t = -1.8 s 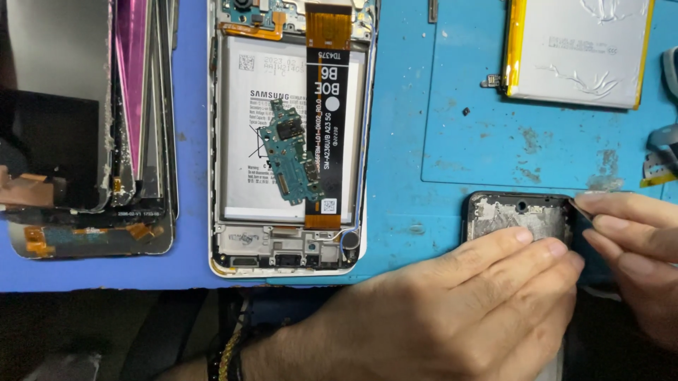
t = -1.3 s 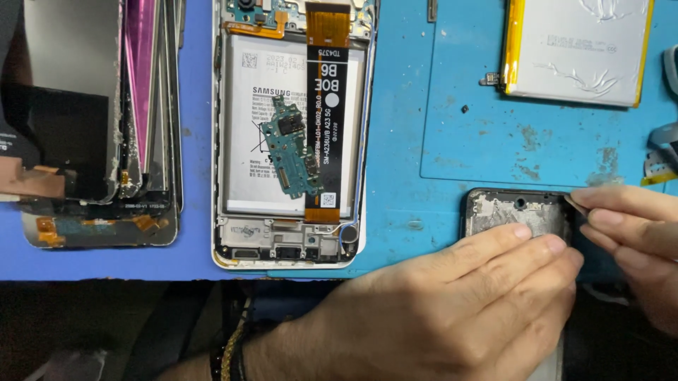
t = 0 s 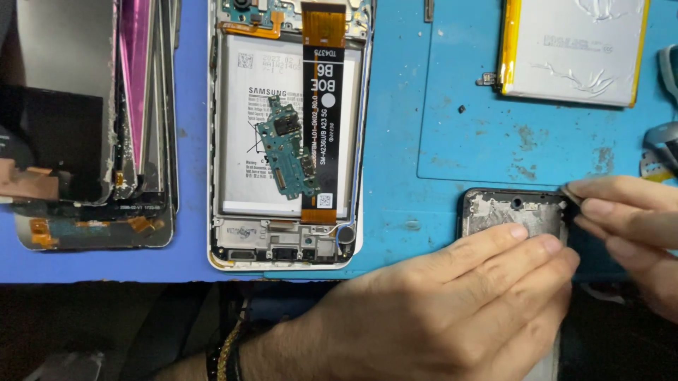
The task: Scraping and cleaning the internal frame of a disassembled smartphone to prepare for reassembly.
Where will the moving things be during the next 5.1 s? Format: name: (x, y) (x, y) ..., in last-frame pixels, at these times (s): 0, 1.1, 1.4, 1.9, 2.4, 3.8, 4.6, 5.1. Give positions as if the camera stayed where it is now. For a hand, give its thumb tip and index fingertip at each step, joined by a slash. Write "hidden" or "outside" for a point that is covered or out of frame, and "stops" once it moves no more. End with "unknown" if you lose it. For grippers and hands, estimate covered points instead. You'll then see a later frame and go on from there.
thin metal scraper blade: (575, 199) (572, 206) (576, 207) (578, 215) (569, 209) (582, 215) (574, 215) (612, 205)
black-edged bare phone frame: (515, 282) (514, 284) (516, 283) (515, 282) (510, 283) (512, 284) (506, 279) (513, 301)
left hand: (536, 297)/(560, 277) (541, 293)/(563, 270) (542, 294)/(563, 271) (537, 292)/(558, 273) (534, 296)/(558, 272) (542, 300)/(560, 284) (537, 300)/(549, 286) (543, 325)/(564, 297)
right hand: (616, 237)/(588, 208) (590, 241)/(586, 210) (623, 249)/(597, 213) (607, 246)/(594, 222) (611, 251)/(582, 216) (625, 240)/(601, 211) (620, 255)/(601, 221) unknown

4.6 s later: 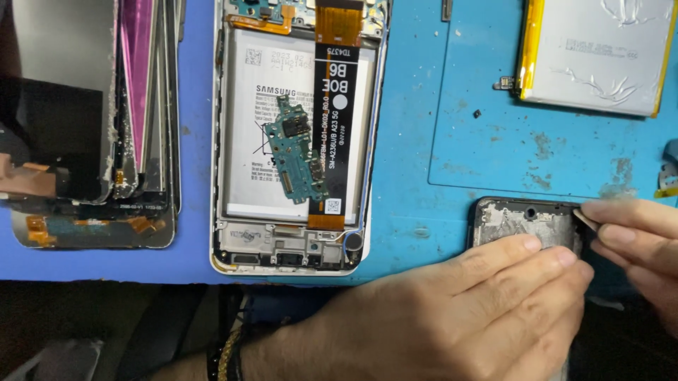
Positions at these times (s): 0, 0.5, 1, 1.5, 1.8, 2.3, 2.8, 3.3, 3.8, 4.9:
thin metal scraper blade: (588, 220) (629, 210) outside (615, 229) (606, 233) (594, 225) (602, 228) (598, 230) (592, 228) (603, 228)
black-edged bare phone frame: (524, 289) (531, 312) (568, 373) (573, 310) (571, 303) (569, 302) (569, 301) (563, 299) (562, 299) (558, 295)
left hand: (558, 312)/(571, 299) (562, 338)/(587, 310) (600, 377)/(641, 338) (609, 313)/(633, 304) (610, 320)/(634, 304) (610, 312)/(626, 301) (623, 319)/(630, 297) (617, 320)/(620, 295) (624, 326)/(629, 292) (606, 314)/(616, 295)

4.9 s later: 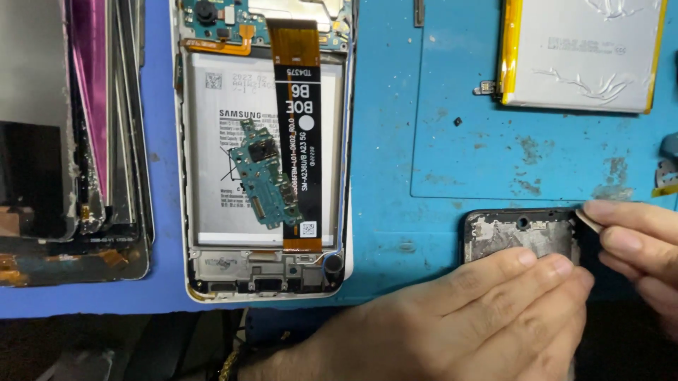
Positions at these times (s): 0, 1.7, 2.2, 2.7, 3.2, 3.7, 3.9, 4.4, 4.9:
thin metal scraper blade: (590, 221) (568, 222) (599, 223) (594, 219) (591, 219) (592, 216) (587, 214) (601, 207) (576, 222)
black-edged bare phone frame: (520, 302) (511, 303) (511, 306) (513, 307) (514, 309) (518, 309) (514, 308) stops
left hand: (567, 320)/(577, 300) (552, 332)/(566, 307) (547, 326)/(563, 310) (557, 343)/(567, 313) (551, 340)/(569, 314) (550, 338)/(571, 316) (548, 333)/(571, 313) (547, 331)/(570, 311) (541, 324)/(564, 308)
right hand: (642, 273)/(613, 233) (591, 286)/(573, 248) (632, 230)/(618, 216) (595, 241)/(582, 233) (622, 221)/(613, 223) (625, 220)/(611, 227) (615, 220)/(596, 225) (624, 227)/(607, 226) (638, 278)/(602, 237)

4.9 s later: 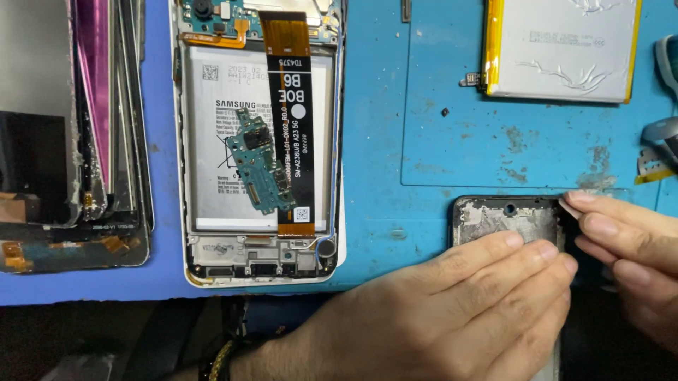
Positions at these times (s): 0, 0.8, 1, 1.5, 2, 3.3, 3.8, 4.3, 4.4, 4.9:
thin metal scraper blade: (573, 211) (576, 206) (578, 209) (577, 213) (574, 210) (551, 210) (586, 213) (584, 205) (584, 205) (573, 202)
left hand: (538, 301)/(559, 285) (538, 307)/(557, 286) (539, 306)/(559, 287) (548, 315)/(555, 290) (543, 313)/(554, 287) (546, 319)/(556, 284) (540, 317)/(553, 296) (538, 313)/(552, 291) (540, 312)/(552, 290) (532, 318)/(548, 291)
right hand: (633, 264)/(598, 225) (624, 254)/(592, 221) (626, 253)/(603, 224) (633, 261)/(605, 223) (622, 259)/(594, 225) (606, 264)/(575, 223) (631, 217)/(615, 214) (621, 200)/(601, 207) (625, 196)/(607, 203) (610, 201)/(594, 200)

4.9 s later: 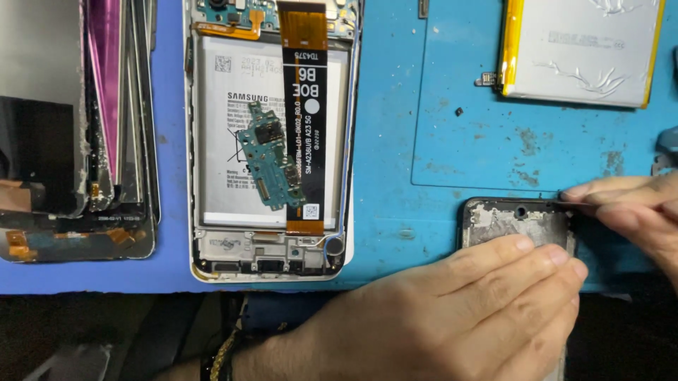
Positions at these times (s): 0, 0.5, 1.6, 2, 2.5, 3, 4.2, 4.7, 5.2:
thin metal scraper blade: (583, 206) (584, 208) (581, 212) (547, 210) (541, 210) (539, 209) (507, 202) (518, 193) (519, 205)
black-edged bare phone frame: (516, 291) (517, 292) (516, 291) (507, 293) (503, 293) (504, 293) (489, 287) (487, 285) (492, 288)
left hand: (551, 323)/(569, 295) (551, 322)/(572, 298) (553, 322)/(564, 297) (540, 314)/(560, 289) (539, 305)/(556, 285) (542, 302)/(559, 284) (544, 306)/(534, 322) (533, 289)/(536, 300) (541, 294)/(537, 311)
right hand: (621, 206)/(605, 204) (624, 216)/(609, 214) (636, 264)/(601, 224) (618, 262)/(580, 221) (613, 262)/(573, 222) (615, 259)/(569, 219) (574, 243)/(535, 216) (594, 235)/(554, 201) (588, 238)/(544, 213)

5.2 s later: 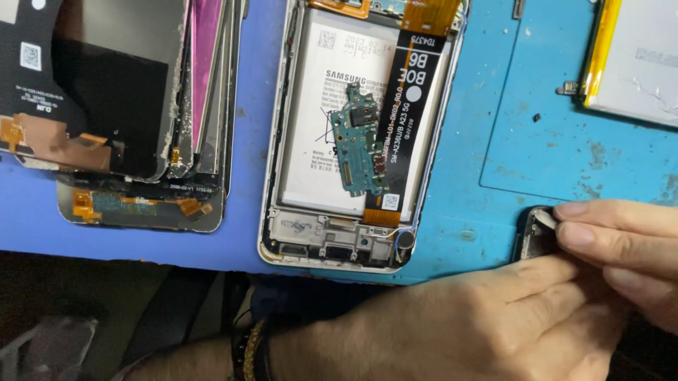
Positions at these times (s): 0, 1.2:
left hand: (605, 309)/(598, 325) (584, 318)/(588, 326)
right hand: (616, 259)/(573, 231) (588, 236)/(585, 233)

